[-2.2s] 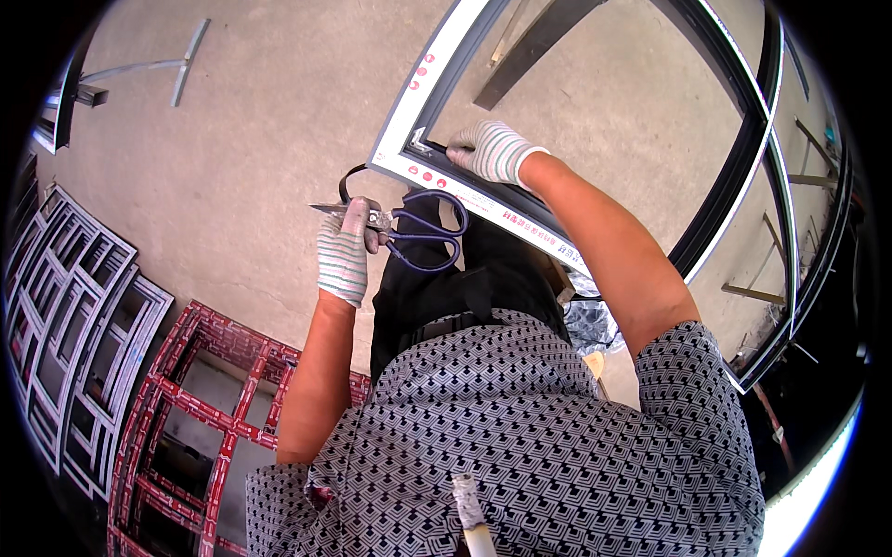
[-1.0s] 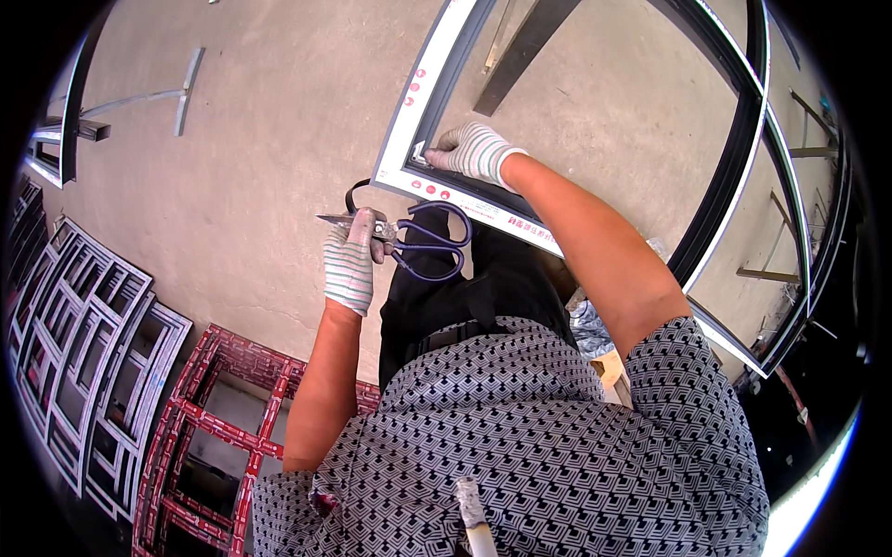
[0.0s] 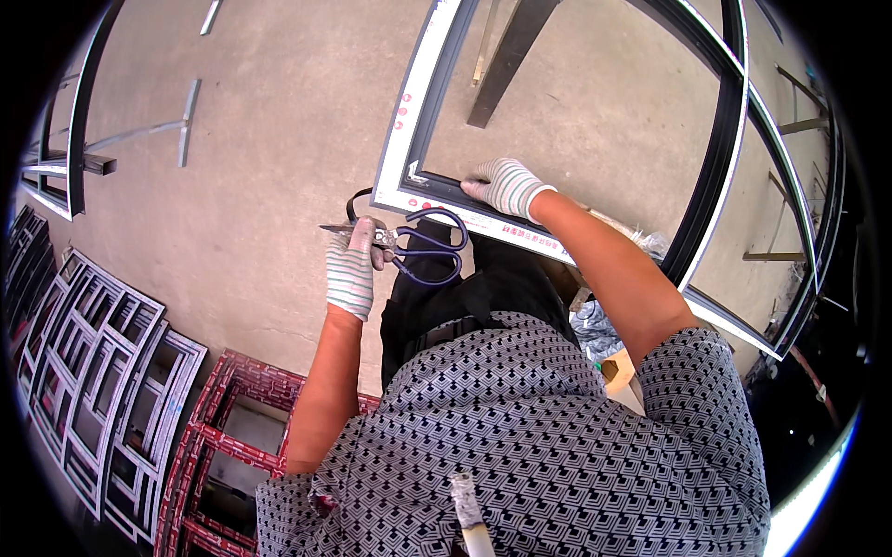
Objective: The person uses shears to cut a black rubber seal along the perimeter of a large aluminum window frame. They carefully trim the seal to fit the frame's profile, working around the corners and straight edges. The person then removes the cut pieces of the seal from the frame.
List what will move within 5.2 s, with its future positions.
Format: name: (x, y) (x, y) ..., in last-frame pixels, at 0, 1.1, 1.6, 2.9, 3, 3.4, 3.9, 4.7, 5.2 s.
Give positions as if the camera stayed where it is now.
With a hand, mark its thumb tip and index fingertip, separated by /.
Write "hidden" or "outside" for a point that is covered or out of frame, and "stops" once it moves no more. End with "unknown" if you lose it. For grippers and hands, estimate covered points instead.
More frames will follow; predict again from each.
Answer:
blue-handled shears: (394, 240) (390, 233) (392, 236) (397, 209) (396, 208) (401, 207) (415, 213) (466, 169) (483, 145)
black rubber seal strip: (350, 206) (346, 195) (346, 205) (351, 188) (352, 188) (353, 190) (362, 186) (364, 177) (371, 188)
left hand: (367, 217)/(383, 233) (363, 208)/(379, 223) (361, 213)/(382, 234) (365, 193)/(381, 203) (365, 192)/(382, 201) (368, 193)/(387, 203) (382, 191)/(397, 194) (364, 173)/(397, 169) (316, 179)/(382, 147)
right hand: (465, 185)/(469, 183) (496, 200)/(498, 195) (485, 199)/(491, 197) (565, 217)/(566, 211) (579, 221)/(581, 215) (575, 181)/(576, 177) (439, 246)/(440, 218) (460, 201)/(467, 188) (442, 209)/(435, 196)

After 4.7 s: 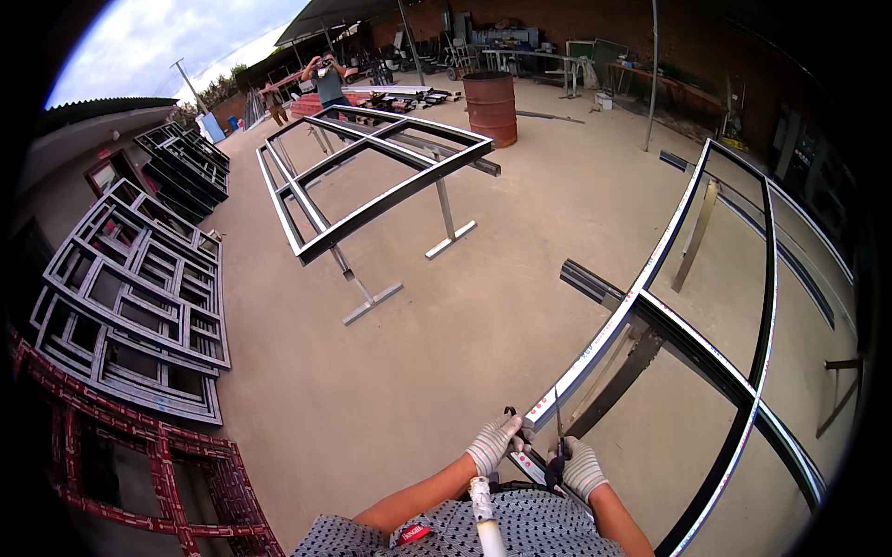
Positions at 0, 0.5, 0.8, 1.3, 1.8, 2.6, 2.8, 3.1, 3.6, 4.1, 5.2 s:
blue-handled shears: (560, 440) (583, 412) (581, 417) (585, 424) (589, 423) (563, 445) (557, 446) (565, 449) (572, 460) stops
black rubber seal strip: (513, 418) (538, 408) (541, 414) (541, 421) (531, 421) (511, 398) (509, 400) (530, 395) (553, 394) stops
left hand: (516, 414)/(528, 424) (530, 390)/(549, 397) (534, 396)/(550, 400) (533, 407)/(552, 418) (521, 406)/(537, 418) (492, 403)/(503, 410) (496, 398)/(513, 404) (523, 383)/(538, 395) (549, 383)/(556, 395) stops
right hand: (549, 455)/(554, 451) (560, 427)/(553, 430) (554, 432)/(553, 433) (558, 436)/(555, 442) (564, 432)/(557, 437) (546, 454)/(551, 459) (542, 457)/(549, 456) (548, 463)/(555, 470) (564, 469)/(558, 480) (559, 473)/(560, 482) (558, 469)/(552, 477)

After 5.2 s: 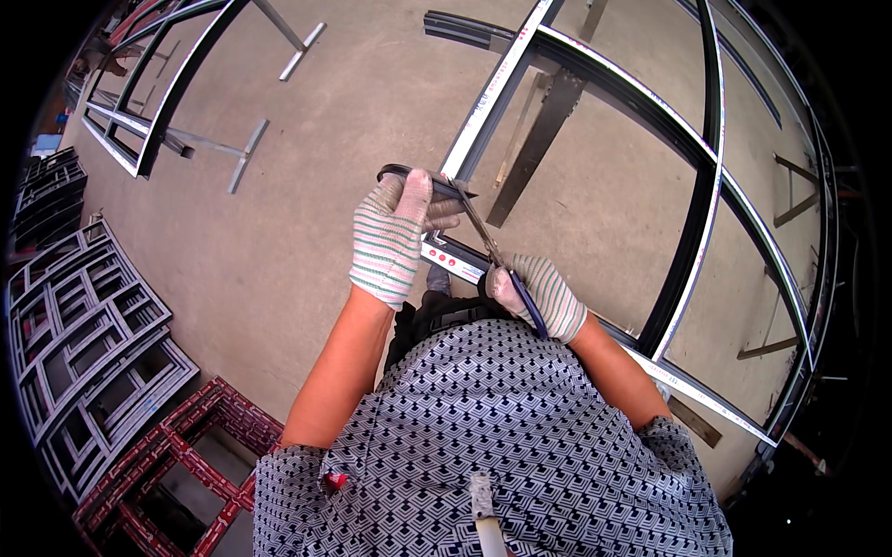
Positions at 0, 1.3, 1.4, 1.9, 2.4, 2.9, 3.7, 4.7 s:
blue-handled shears: (499, 259) (506, 252) (505, 251) (507, 243) (533, 225) (541, 258) (515, 304) (628, 379)
black rubber seal strip: (432, 182) (427, 183) (425, 184) (425, 215) (368, 192) (373, 241) (427, 305) (525, 361)
left hand: (420, 169)/(440, 183) (414, 168)/(435, 182) (414, 168)/(434, 183) (417, 205)/(435, 214) (347, 178)/(370, 190) (372, 255)/(372, 277) (395, 316)/(383, 328) (483, 367)/(463, 359)
right hand: (486, 277)/(485, 285) (492, 271)/(502, 286) (491, 271)/(502, 288) (487, 255)/(501, 272) (510, 232)/(513, 256) (520, 254)/(516, 277) (499, 315)/(498, 320) (616, 361)/(607, 360)

